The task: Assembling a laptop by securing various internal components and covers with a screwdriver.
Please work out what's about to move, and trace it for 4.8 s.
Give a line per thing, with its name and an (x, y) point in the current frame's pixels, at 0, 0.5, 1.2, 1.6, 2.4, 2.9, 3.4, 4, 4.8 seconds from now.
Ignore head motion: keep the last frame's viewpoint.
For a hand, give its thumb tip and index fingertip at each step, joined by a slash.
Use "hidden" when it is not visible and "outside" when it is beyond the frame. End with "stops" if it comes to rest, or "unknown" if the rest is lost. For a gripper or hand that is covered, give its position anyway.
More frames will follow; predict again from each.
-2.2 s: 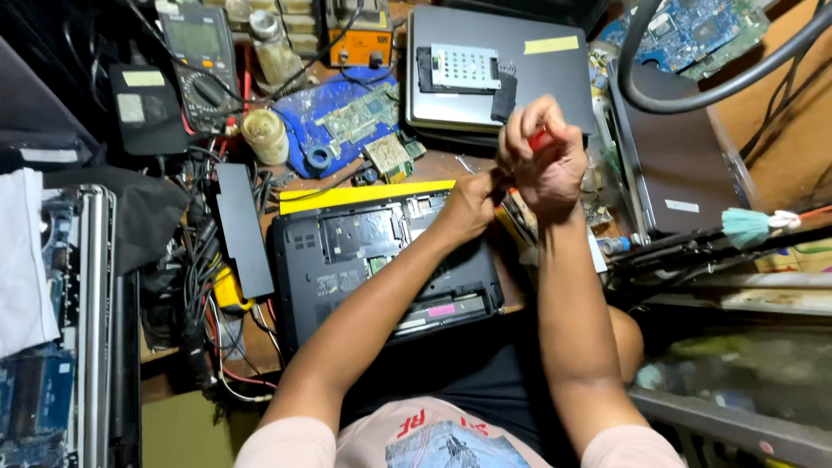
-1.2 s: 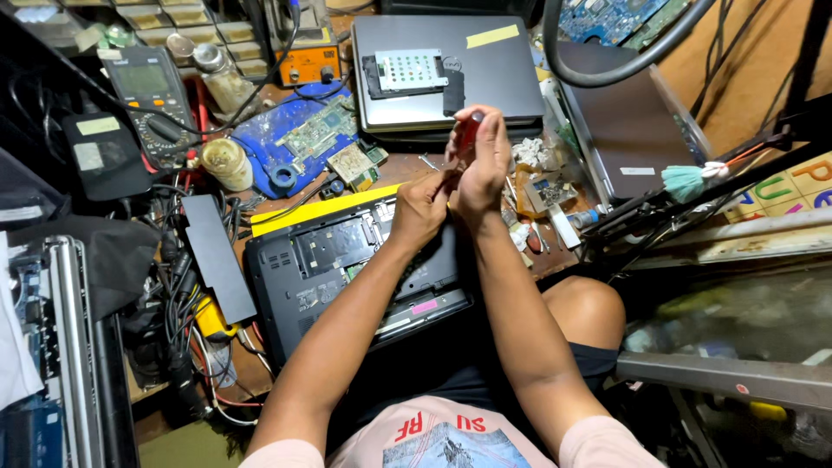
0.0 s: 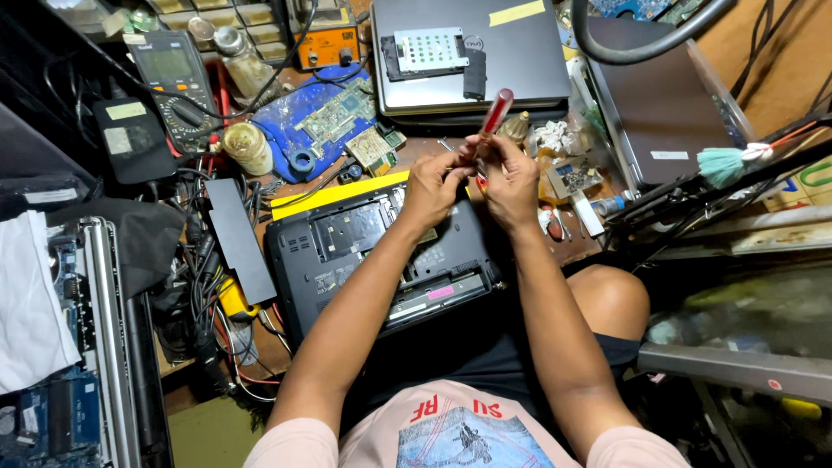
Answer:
red-handled screwdriver: (482, 138) (486, 146) (483, 148) (492, 143) (486, 131) (468, 130) (466, 109) (492, 115) (464, 117)
left hand: (473, 170)/(473, 169) (462, 199)/(459, 174) (464, 200)/(457, 179) (463, 199)/(459, 178) (435, 172)/(446, 154) (453, 167)/(456, 168) (447, 163)/(448, 170) (463, 157)/(473, 152) (456, 153)/(462, 150)
right hand: (483, 145)/(469, 139) (465, 155)/(471, 149) (466, 158)/(469, 158) (473, 155)/(469, 146) (471, 138)/(469, 136) (444, 129)/(451, 115) (478, 79)/(464, 99) (534, 67)/(480, 79) (454, 126)/(445, 121)

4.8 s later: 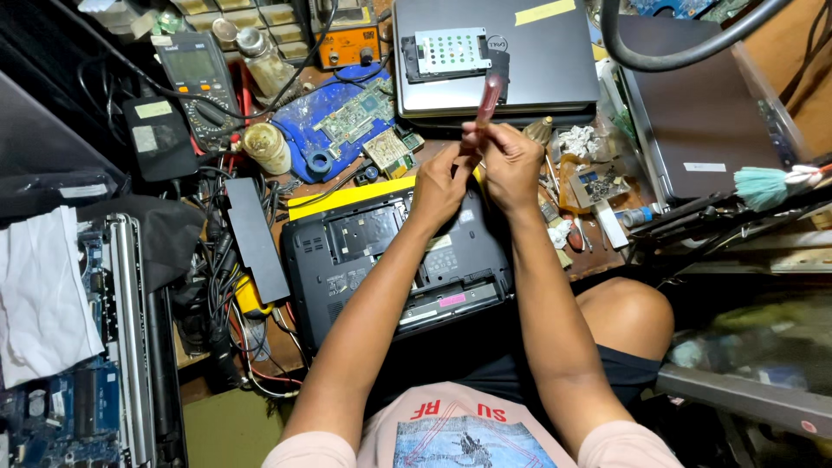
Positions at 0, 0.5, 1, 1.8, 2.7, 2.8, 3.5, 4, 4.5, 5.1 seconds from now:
red-handled screwdriver: (481, 124) (492, 120) (484, 127) (570, 121) (467, 138) (457, 141) (405, 134) (405, 133) (412, 155) (424, 138)
left hand: (472, 160)/(479, 156) (455, 158)/(467, 143) (450, 166)/(468, 148) (459, 152)/(465, 162) (395, 188)/(411, 170) (391, 190)/(410, 172) (420, 172)/(426, 177) (411, 175)/(422, 179) (416, 177)/(425, 171) (412, 177)/(410, 180)
right hand: (471, 132)/(461, 128) (485, 131)/(470, 130) (473, 139)/(468, 137) (534, 127)/(535, 120) (445, 154)/(441, 152) (435, 158)/(433, 154) (398, 128)/(397, 113) (400, 95)/(415, 123) (440, 118)/(395, 126) (407, 164)/(400, 156)

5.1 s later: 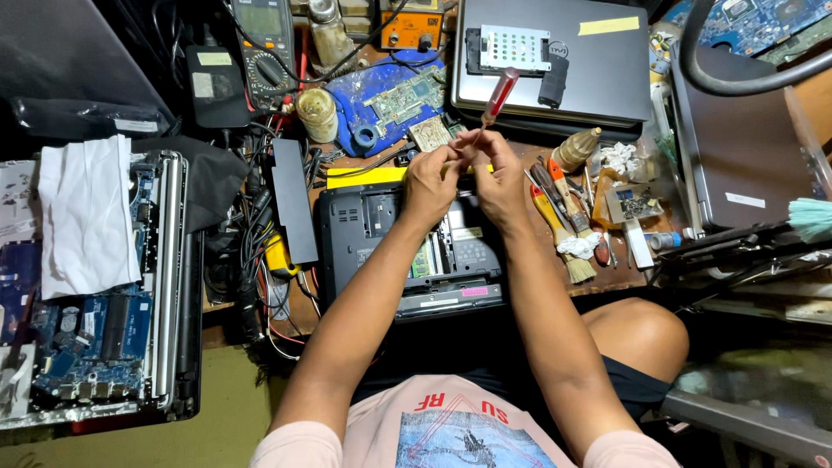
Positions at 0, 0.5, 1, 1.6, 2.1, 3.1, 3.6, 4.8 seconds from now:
red-handled screwdriver: (485, 124) (477, 127) (481, 132) (530, 126) (496, 129) (434, 128) (445, 128) (451, 137)
left hand: (461, 162)/(458, 165) (457, 164)/(454, 167) (445, 173)/(453, 171) (442, 152)/(445, 154) (362, 180)/(373, 171) (430, 170)/(440, 179) (424, 168)/(440, 153) (418, 166)/(415, 171)
right hand: (463, 146)/(459, 137) (455, 153)/(457, 139) (465, 149)/(456, 145) (493, 135)/(499, 128) (463, 145)/(468, 141) (437, 96)/(429, 113) (476, 90)/(438, 106) (431, 156)/(427, 152)

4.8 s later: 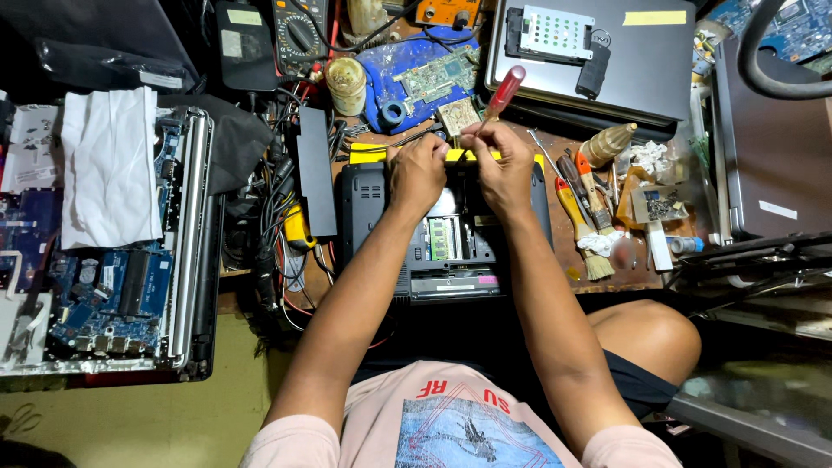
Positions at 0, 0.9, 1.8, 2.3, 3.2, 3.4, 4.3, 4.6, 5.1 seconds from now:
red-handled screwdriver: (489, 118) (535, 105) (402, 126) (393, 118) (389, 104) (389, 106) (392, 120) (400, 115) (401, 106)
left hand: (447, 147)/(443, 152) (448, 139)/(451, 139) (391, 166)/(393, 130) (380, 157)/(390, 166) (389, 154)/(396, 146) (389, 154)/(393, 148) (392, 146)/(392, 142) (358, 145)/(363, 130) (367, 151)/(375, 138)
right hand: (466, 136)/(463, 132) (489, 120)/(499, 111) (380, 144)/(387, 138) (385, 147)/(392, 145) (403, 64)/(384, 82) (397, 65)/(390, 87) (376, 137)/(383, 135) (384, 138)/(384, 135) (391, 133)/(379, 125)

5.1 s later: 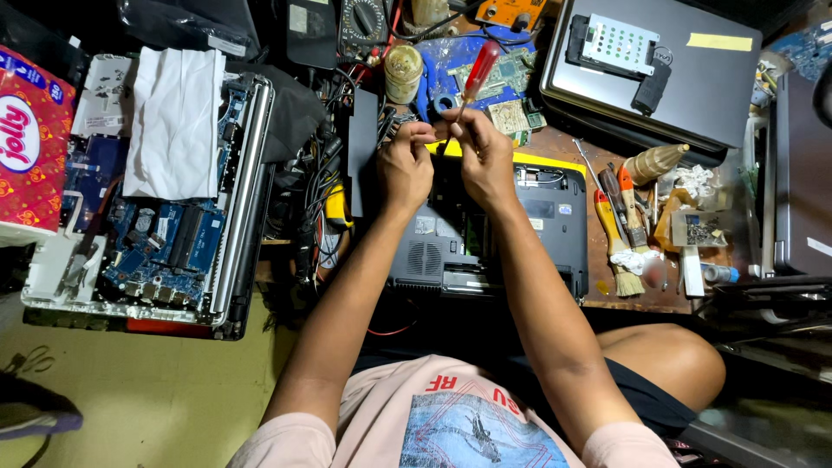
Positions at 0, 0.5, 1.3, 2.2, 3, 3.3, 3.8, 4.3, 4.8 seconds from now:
red-handled screwdriver: (467, 99) (465, 110) (522, 104) (416, 105) (388, 83) (384, 81) (384, 90) (404, 101) (405, 104)
left hand: (419, 140)/(430, 129) (420, 142)/(431, 133) (426, 128)/(433, 132) (378, 162)/(383, 134) (389, 142)/(399, 135) (394, 142)/(401, 127) (385, 148)/(391, 132) (395, 139)/(397, 133) (396, 139)/(392, 140)
right hand: (451, 125)/(442, 115) (447, 130)/(442, 124) (480, 115)/(490, 104) (397, 128)/(399, 122) (387, 36)/(384, 64) (387, 45)/(394, 80) (374, 89)/(370, 98) (399, 116)/(389, 111) (387, 123)/(388, 112)

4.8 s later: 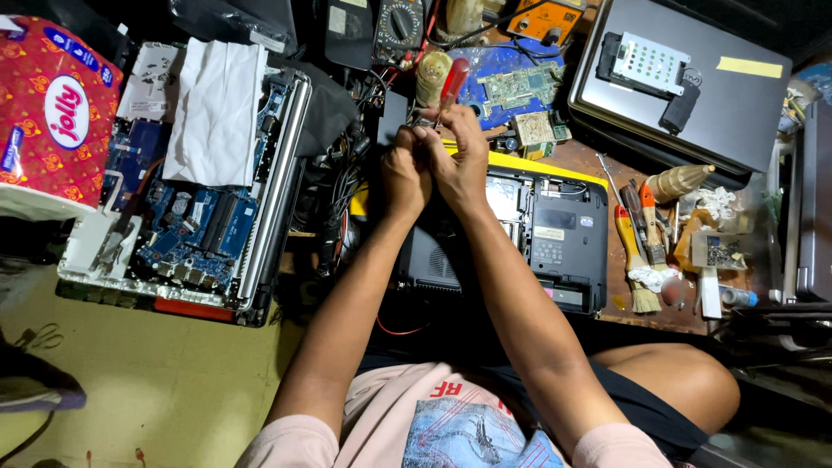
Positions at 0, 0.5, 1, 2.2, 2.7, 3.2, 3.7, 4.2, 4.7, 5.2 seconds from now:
red-handled screwdriver: (442, 108) (447, 112) (511, 97) (419, 207) (460, 136) (417, 159) (430, 130) (431, 140) (422, 145) (426, 152)
left hand: (427, 141)/(423, 142) (433, 141)/(425, 134) (418, 144)/(419, 132) (398, 222)/(402, 200) (397, 219)/(399, 197) (412, 185)/(415, 178) (419, 172)/(423, 167) (415, 171)/(432, 158) (420, 170)/(429, 171) (422, 178)/(431, 177)
right hand: (423, 125)/(425, 114) (430, 125)/(428, 120) (486, 107)/(481, 92) (403, 214)/(404, 219) (437, 151)/(432, 157) (397, 169)/(397, 154) (444, 99)/(431, 123) (447, 103)/(417, 113) (436, 112)/(402, 121) (461, 122)/(404, 130)

